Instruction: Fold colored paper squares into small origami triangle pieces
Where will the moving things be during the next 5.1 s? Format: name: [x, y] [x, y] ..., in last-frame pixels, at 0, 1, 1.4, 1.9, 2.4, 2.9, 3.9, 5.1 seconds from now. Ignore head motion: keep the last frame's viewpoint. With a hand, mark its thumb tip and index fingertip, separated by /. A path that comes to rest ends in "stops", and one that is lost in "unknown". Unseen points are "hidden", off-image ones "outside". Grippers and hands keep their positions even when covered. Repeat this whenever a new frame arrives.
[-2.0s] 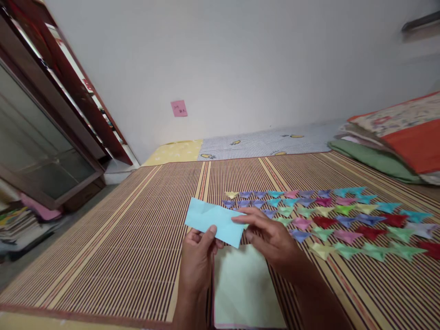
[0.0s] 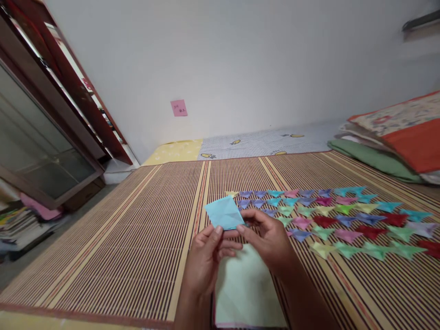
light blue origami paper: [225, 214] [222, 215] [225, 221] [228, 222] [225, 231] [238, 242] [231, 236] [236, 242]
left hand: [227, 226]/[231, 226] [214, 224]/[206, 213] [235, 236]/[229, 222] [227, 226]/[230, 233] [222, 227]/[224, 232] [230, 234]/[233, 243] [228, 232]/[231, 220] [231, 229]/[236, 237]
right hand: [238, 225]/[235, 220] [238, 222]/[237, 229] [240, 226]/[242, 234] [241, 225]/[246, 232] [241, 227]/[249, 240] [239, 226]/[242, 237] [246, 225]/[235, 224] [236, 226]/[234, 232]

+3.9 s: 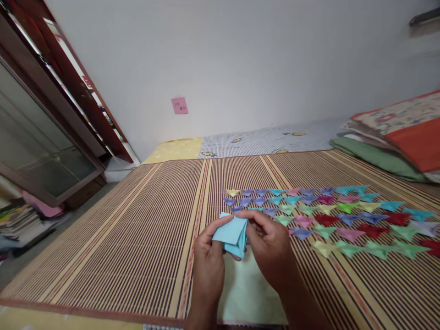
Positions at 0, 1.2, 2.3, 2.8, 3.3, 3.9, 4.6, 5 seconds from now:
left hand: [229, 230]/[232, 218] [232, 226]/[237, 235] [224, 227]/[229, 226] [211, 224]/[222, 221] [225, 240]/[225, 225] [224, 226]/[223, 227] [233, 231]/[225, 235] [228, 227]/[215, 218]
right hand: [247, 223]/[236, 222] [237, 224]/[235, 230] [241, 217]/[235, 210] [237, 243]/[234, 226] [239, 223]/[237, 230] [231, 222]/[237, 233] [232, 224]/[241, 234] [232, 225]/[242, 237]

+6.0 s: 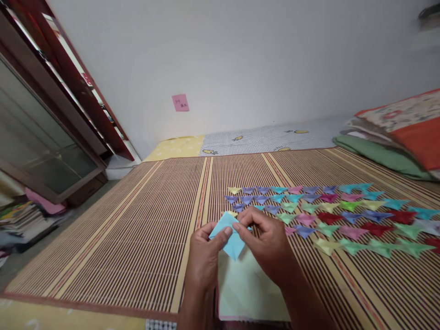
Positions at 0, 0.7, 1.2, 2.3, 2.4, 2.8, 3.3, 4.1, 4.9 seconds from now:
light blue origami paper: [231, 235] [231, 234] [226, 231] [232, 232] [231, 233] [228, 240] [225, 221] [225, 223] [222, 220]
left hand: [232, 227]/[229, 230] [233, 226]/[231, 230] [227, 226]/[224, 227] [231, 232]/[226, 229] [233, 233]/[229, 238] [233, 235]/[225, 244] [229, 229]/[225, 224] [225, 225]/[225, 225] [221, 224]/[219, 228]
right hand: [236, 223]/[244, 236] [237, 222]/[244, 234] [235, 225]/[241, 235] [236, 230]/[247, 242] [232, 231]/[245, 244] [239, 232]/[240, 234] [238, 231]/[243, 234] [237, 223]/[237, 222] [229, 222]/[232, 228]

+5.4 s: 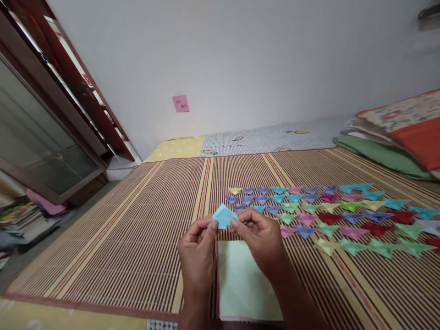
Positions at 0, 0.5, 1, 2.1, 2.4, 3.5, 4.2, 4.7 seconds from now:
light blue origami paper: [224, 217] [229, 211] [225, 218] [228, 220] [228, 221] [216, 222] [231, 226] [233, 224]
left hand: [218, 220]/[216, 222] [221, 221]/[213, 211] [220, 221]/[212, 215] [221, 221]/[216, 227] [222, 221]/[216, 227] [215, 222]/[206, 219] [238, 231]/[227, 221] [232, 224]/[230, 230]
right hand: [232, 221]/[235, 228] [239, 216]/[240, 222] [233, 220]/[236, 231] [237, 220]/[242, 232] [237, 219]/[244, 231] [233, 222]/[228, 230] [239, 216]/[238, 229] [240, 214]/[242, 229]

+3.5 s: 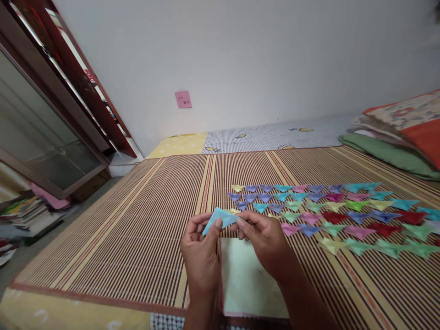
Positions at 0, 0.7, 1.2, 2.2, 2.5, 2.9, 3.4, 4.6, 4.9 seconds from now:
light blue origami paper: [220, 219] [235, 223] [237, 221] [238, 222] [239, 221] [227, 221] [226, 220] [227, 227] [230, 228]
left hand: [219, 219]/[210, 216] [243, 228]/[231, 218] [237, 221]/[234, 227] [239, 222]/[232, 235] [236, 222]/[238, 243] [231, 222]/[233, 235] [230, 218]/[231, 234] [231, 222]/[226, 226] [228, 222]/[228, 228]
right hand: [238, 219]/[232, 227] [243, 213]/[242, 226] [245, 211]/[247, 226] [246, 211]/[247, 227] [243, 214]/[243, 229] [237, 217]/[238, 227] [232, 225]/[235, 231] [234, 226]/[235, 229] [236, 224]/[236, 229]

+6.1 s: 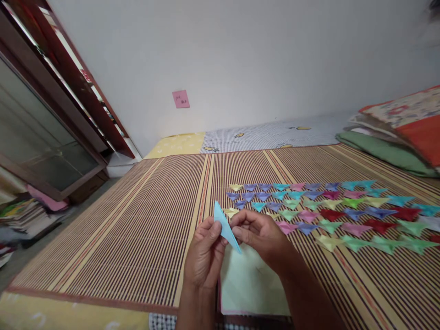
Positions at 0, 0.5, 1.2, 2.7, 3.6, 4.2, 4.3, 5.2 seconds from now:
light blue origami paper: [225, 227] [231, 228] [228, 214] [226, 227] [227, 220] [230, 221] [230, 222] [228, 232]
left hand: [223, 222]/[220, 222] [228, 224]/[227, 227] [228, 220]/[217, 221] [221, 223]/[223, 210] [231, 222]/[221, 209] [235, 225]/[231, 213] [234, 226]/[230, 211] [231, 226]/[235, 236]
right hand: [231, 230]/[232, 230] [234, 226]/[234, 229] [241, 217]/[240, 225] [233, 226]/[225, 223] [237, 215]/[232, 216] [232, 219]/[228, 220] [233, 219]/[229, 223] [230, 223]/[229, 226]

